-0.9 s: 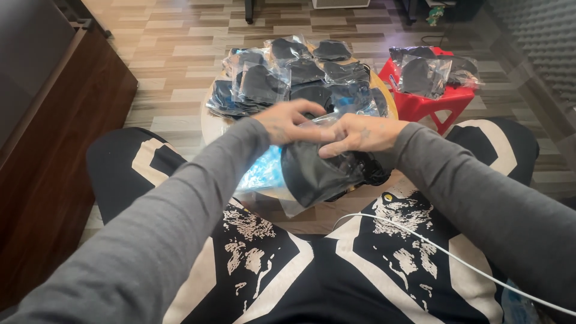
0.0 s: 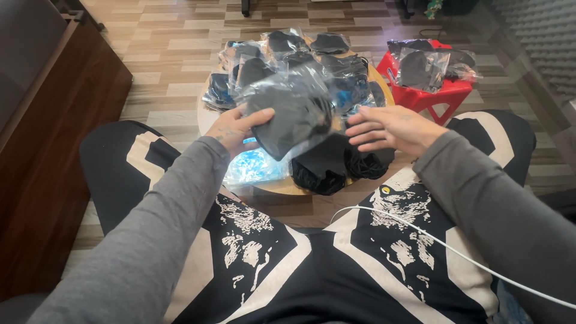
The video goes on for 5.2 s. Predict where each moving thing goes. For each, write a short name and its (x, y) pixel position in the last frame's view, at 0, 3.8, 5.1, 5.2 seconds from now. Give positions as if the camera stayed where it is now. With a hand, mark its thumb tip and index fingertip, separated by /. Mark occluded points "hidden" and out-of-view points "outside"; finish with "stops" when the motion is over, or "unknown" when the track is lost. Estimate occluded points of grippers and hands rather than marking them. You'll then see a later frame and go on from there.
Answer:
clear plastic bag of black masks: (288, 112) (261, 77) stops
left hand: (274, 113)/(268, 106) (252, 129)/(258, 152) (268, 145)/(268, 163) (272, 145)/(268, 165)
right hand: (359, 108)/(349, 123) (500, 75)/(502, 78) (343, 132)/(345, 127) (346, 125)/(346, 122)

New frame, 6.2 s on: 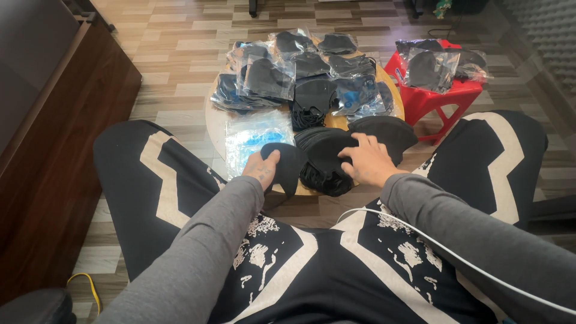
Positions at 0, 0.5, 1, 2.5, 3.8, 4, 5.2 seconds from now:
small bunch of black face masks: (283, 165) (284, 165) (277, 147) (309, 162) (289, 163) stops
black face mask: (328, 153) (331, 155) (307, 167) hidden hidden hidden hidden
black face mask: hidden hidden hidden hidden (332, 153) (333, 153) (310, 166)
left hand: (273, 152)/(265, 157) (277, 152)/(265, 153) (284, 149)/(276, 153) (282, 126)/(293, 132) (279, 149)/(273, 159) (276, 150)/(270, 159) (303, 141)/(293, 152)
right hand: (345, 164)/(342, 157) (351, 146)/(350, 138) (331, 154)/(327, 149) (318, 144)/(311, 157) (349, 148)/(350, 137) (352, 141)/(351, 135) (325, 153)/(328, 154)

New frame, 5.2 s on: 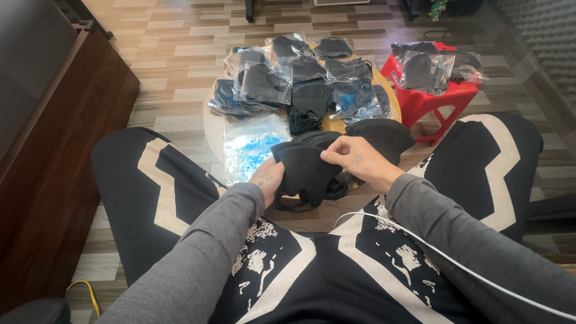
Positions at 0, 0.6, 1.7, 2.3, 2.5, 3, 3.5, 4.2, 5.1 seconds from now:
small bunch of black face masks: (290, 168) (309, 166) (286, 162) (289, 164) (289, 165) (283, 160) (290, 167) (309, 171) (309, 166)
black face mask: hidden hidden (327, 157) (327, 157) (330, 157) (352, 163) (309, 168) hidden hidden
left hand: (301, 144)/(291, 155) (289, 133)/(297, 141) (276, 151)/(271, 159) (280, 152)/(274, 162) (282, 152)/(275, 161) (272, 150)/(267, 159) (300, 150)/(295, 159) (299, 139)/(293, 157) (289, 131)/(303, 141)
right hand: (323, 156)/(326, 156) (322, 148)/(318, 159) (334, 155)/(336, 155) (345, 153)/(346, 144) (349, 146)/(349, 138) (361, 140)/(359, 137) (326, 159)/(327, 157) (326, 152)/(320, 159) (322, 147)/(316, 157)

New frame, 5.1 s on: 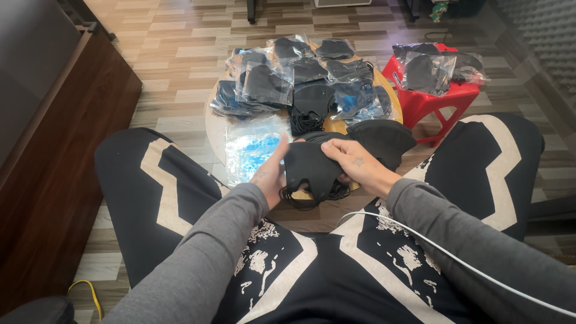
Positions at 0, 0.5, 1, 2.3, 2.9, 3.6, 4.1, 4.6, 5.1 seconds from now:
small bunch of black face masks: (311, 167) (291, 166) (292, 167) (292, 169) (306, 173) (316, 168) (310, 171) (294, 168) (295, 168)
black face mask: hidden (329, 156) (329, 156) (311, 172) hidden hidden hidden hidden hidden
left hand: (291, 132)/(305, 142) (270, 156)/(264, 163) (275, 156)/(269, 164) (299, 145)/(292, 157) (298, 138)/(293, 159) (290, 136)/(300, 134) (305, 151)/(299, 160) (285, 153)/(278, 162) (285, 155)/(278, 164)
right hand: (324, 147)/(317, 158) (338, 169)/(338, 161) (347, 158)/(350, 149) (330, 160)/(332, 160) (331, 159)/(334, 159) (330, 153)/(321, 162) (325, 147)/(323, 155) (338, 170)/(338, 161) (351, 151)/(348, 143)

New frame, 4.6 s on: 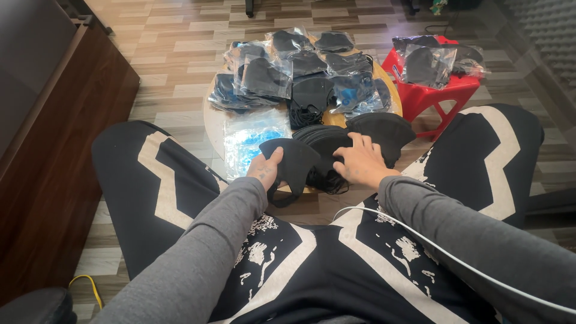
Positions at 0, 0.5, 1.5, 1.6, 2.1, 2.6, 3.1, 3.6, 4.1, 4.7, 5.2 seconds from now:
small bunch of black face masks: (292, 161) (293, 161) (287, 163) (289, 164) (304, 162) (312, 158) (311, 157) (285, 154) (287, 155) (289, 155) (290, 161)
black face mask: (328, 151) (333, 153) (304, 164) (305, 164) hidden hidden hidden hidden hidden hidden hidden
black face mask: hidden hidden hidden hidden hidden hidden hidden (326, 151) (326, 151) (340, 146) (310, 162)
left hand: (283, 146)/(276, 155) (283, 148)/(276, 157) (295, 145)/(288, 152) (296, 146)/(291, 153) (291, 118)/(293, 147) (280, 125)/(291, 121) (295, 125)/(303, 134) (273, 145)/(267, 151) (267, 149)/(261, 154) (267, 149)/(262, 154) (295, 144)/(288, 151)
right hand: (336, 162)/(337, 154) (349, 144)/(347, 136) (321, 150)/(315, 147) (322, 149)/(319, 144) (323, 145)/(326, 141) (325, 139)/(317, 149) (323, 135)/(317, 145) (334, 157)/(334, 152) (343, 152)/(346, 143) (359, 131)/(358, 125) (333, 151)/(331, 145)

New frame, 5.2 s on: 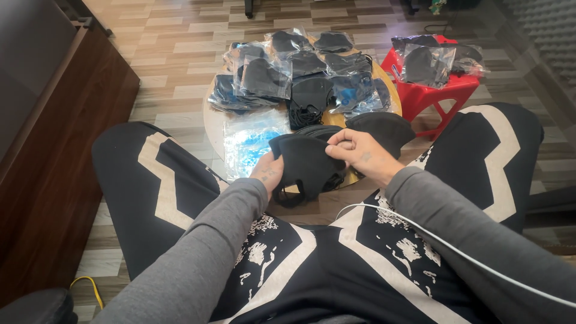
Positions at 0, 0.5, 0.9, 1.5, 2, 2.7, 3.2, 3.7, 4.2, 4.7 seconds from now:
small bunch of black face masks: (290, 162) (303, 165) (312, 163) (311, 161) (311, 161) (290, 159) (293, 159) (283, 156) (294, 164) (305, 165)
black face mask: hidden hidden hidden hidden hidden (329, 149) (329, 149) (339, 159) (312, 163) (311, 163)
left hand: (294, 144)/(287, 151) (288, 126)/(291, 155) (290, 127)/(302, 136) (281, 126)/(295, 128) (305, 138)/(306, 145) (277, 145)/(271, 149) (278, 146)/(272, 150) (268, 145)/(261, 148) (303, 141)/(296, 148) (300, 135)/(294, 149)
right hand: (332, 151)/(331, 146) (327, 151)/(330, 149) (326, 143)/(321, 153) (324, 140)/(315, 150) (321, 135)/(317, 144) (337, 160)/(339, 152) (347, 140)/(348, 132) (353, 136)/(352, 138) (329, 152)/(331, 152) (325, 148)/(328, 145)

